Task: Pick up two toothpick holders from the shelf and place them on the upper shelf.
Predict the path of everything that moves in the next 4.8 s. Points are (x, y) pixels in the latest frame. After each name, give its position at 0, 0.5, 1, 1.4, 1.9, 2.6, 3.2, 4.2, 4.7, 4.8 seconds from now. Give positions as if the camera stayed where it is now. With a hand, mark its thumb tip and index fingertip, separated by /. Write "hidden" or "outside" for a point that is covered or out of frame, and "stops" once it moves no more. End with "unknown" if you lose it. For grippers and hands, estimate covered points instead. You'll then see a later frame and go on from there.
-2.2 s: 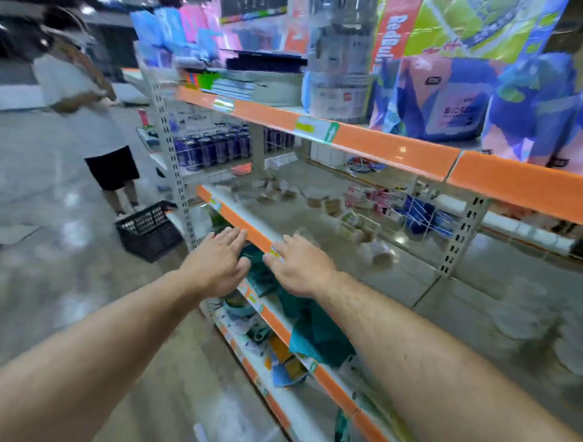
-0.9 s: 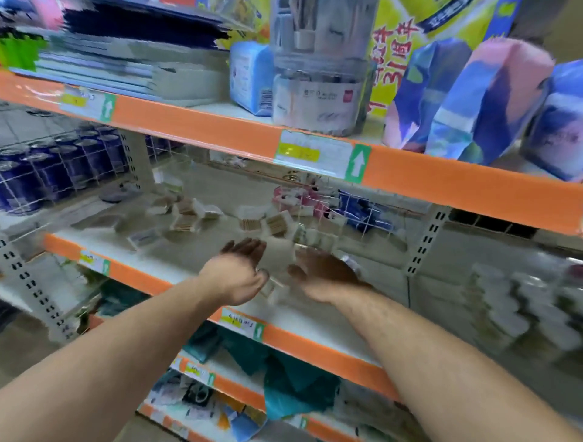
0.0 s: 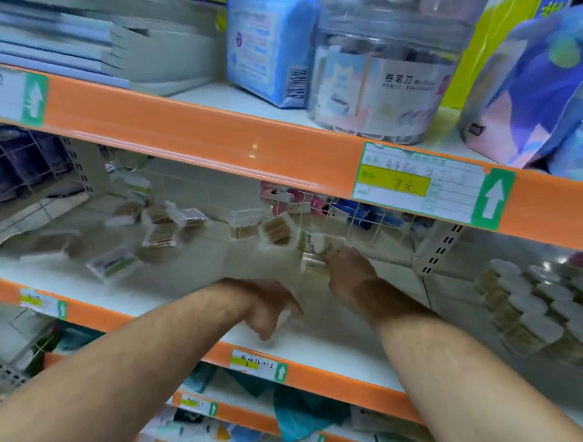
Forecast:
clear round toothpick holder: (282, 316) (255, 299) (280, 278) (307, 284) (361, 306) outside outside outside outside outside
clear round toothpick holder: (314, 263) (307, 270) (320, 271) (347, 280) (402, 310) outside outside outside outside outside
left hand: (266, 331)/(302, 310) (277, 289)/(281, 259) (291, 252)/(285, 255) (323, 261)/(308, 263) (384, 288)/(366, 281) outside outside outside outside outside
right hand: (338, 276)/(330, 261) (310, 281)/(312, 268) (323, 257)/(315, 241) (366, 279)/(348, 249) (422, 307)/(396, 275) outside outside outside outside outside

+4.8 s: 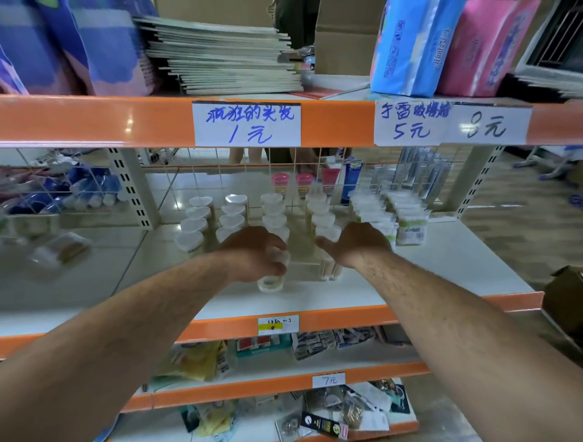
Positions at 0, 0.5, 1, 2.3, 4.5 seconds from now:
clear round toothpick holder: (271, 277) (270, 273) (282, 266) (280, 261) (280, 261)
left hand: (287, 266)/(286, 245) (281, 267)/(281, 265) (273, 259)/(296, 250) (12, 295)/(17, 247) outside
right hand: (316, 236)/(348, 253) (318, 217)/(336, 236) (323, 225)/(336, 237) (31, 296)/(66, 256) outside

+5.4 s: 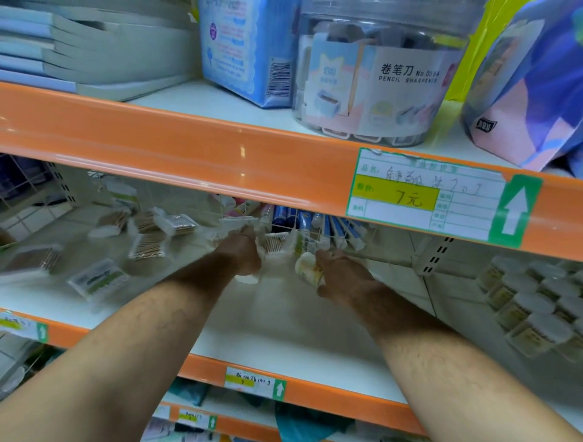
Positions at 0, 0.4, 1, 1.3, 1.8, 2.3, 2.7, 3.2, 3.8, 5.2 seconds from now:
clear round toothpick holder: (247, 272) (251, 269) (271, 262) (289, 266) (364, 303) outside outside outside outside outside
clear round toothpick holder: (310, 270) (308, 271) (321, 260) (329, 272) (411, 315) outside outside outside outside outside
left hand: (253, 266)/(252, 233) (257, 263)/(250, 246) (271, 263)/(283, 241) (284, 263)/(284, 244) (350, 293)/(364, 272) outside outside (568, 372)/outside (567, 375)/outside (582, 372)/outside
right hand: (319, 289)/(318, 261) (313, 280)/(317, 265) (318, 274)/(315, 245) (335, 258)/(344, 263) (420, 300)/(423, 294) outside outside outside outside outside

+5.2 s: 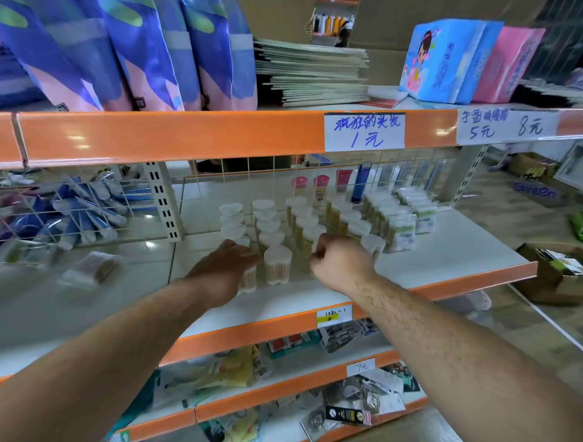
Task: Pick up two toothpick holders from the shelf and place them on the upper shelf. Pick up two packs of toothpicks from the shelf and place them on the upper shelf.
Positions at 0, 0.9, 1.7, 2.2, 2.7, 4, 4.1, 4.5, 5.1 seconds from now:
clear round toothpick holder: (246, 276) (235, 282) hidden hidden hidden hidden hidden hidden hidden
left hand: (233, 272)/(260, 257) (20, 357)/(2, 300) outside outside outside outside outside outside outside
right hand: (315, 254)/(319, 255) (62, 324)/(73, 299) outside outside outside outside outside outside outside

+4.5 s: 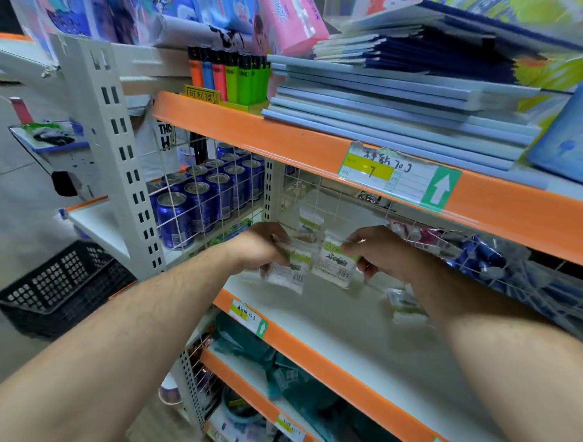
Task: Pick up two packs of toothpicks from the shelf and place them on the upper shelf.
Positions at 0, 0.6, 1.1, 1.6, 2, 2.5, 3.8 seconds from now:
toothpick pack with green and white label: (291, 267) (313, 282) (468, 378) hidden hidden hidden hidden
toothpick pack with green and white label: (335, 261) (351, 286) (542, 422) hidden hidden hidden hidden
left hand: (286, 264)/(289, 245) (310, 271)/(319, 262) (477, 370)/(490, 353) unknown
right hand: (342, 250)/(347, 252) (361, 282)/(355, 269) (565, 411)/(554, 393) unknown

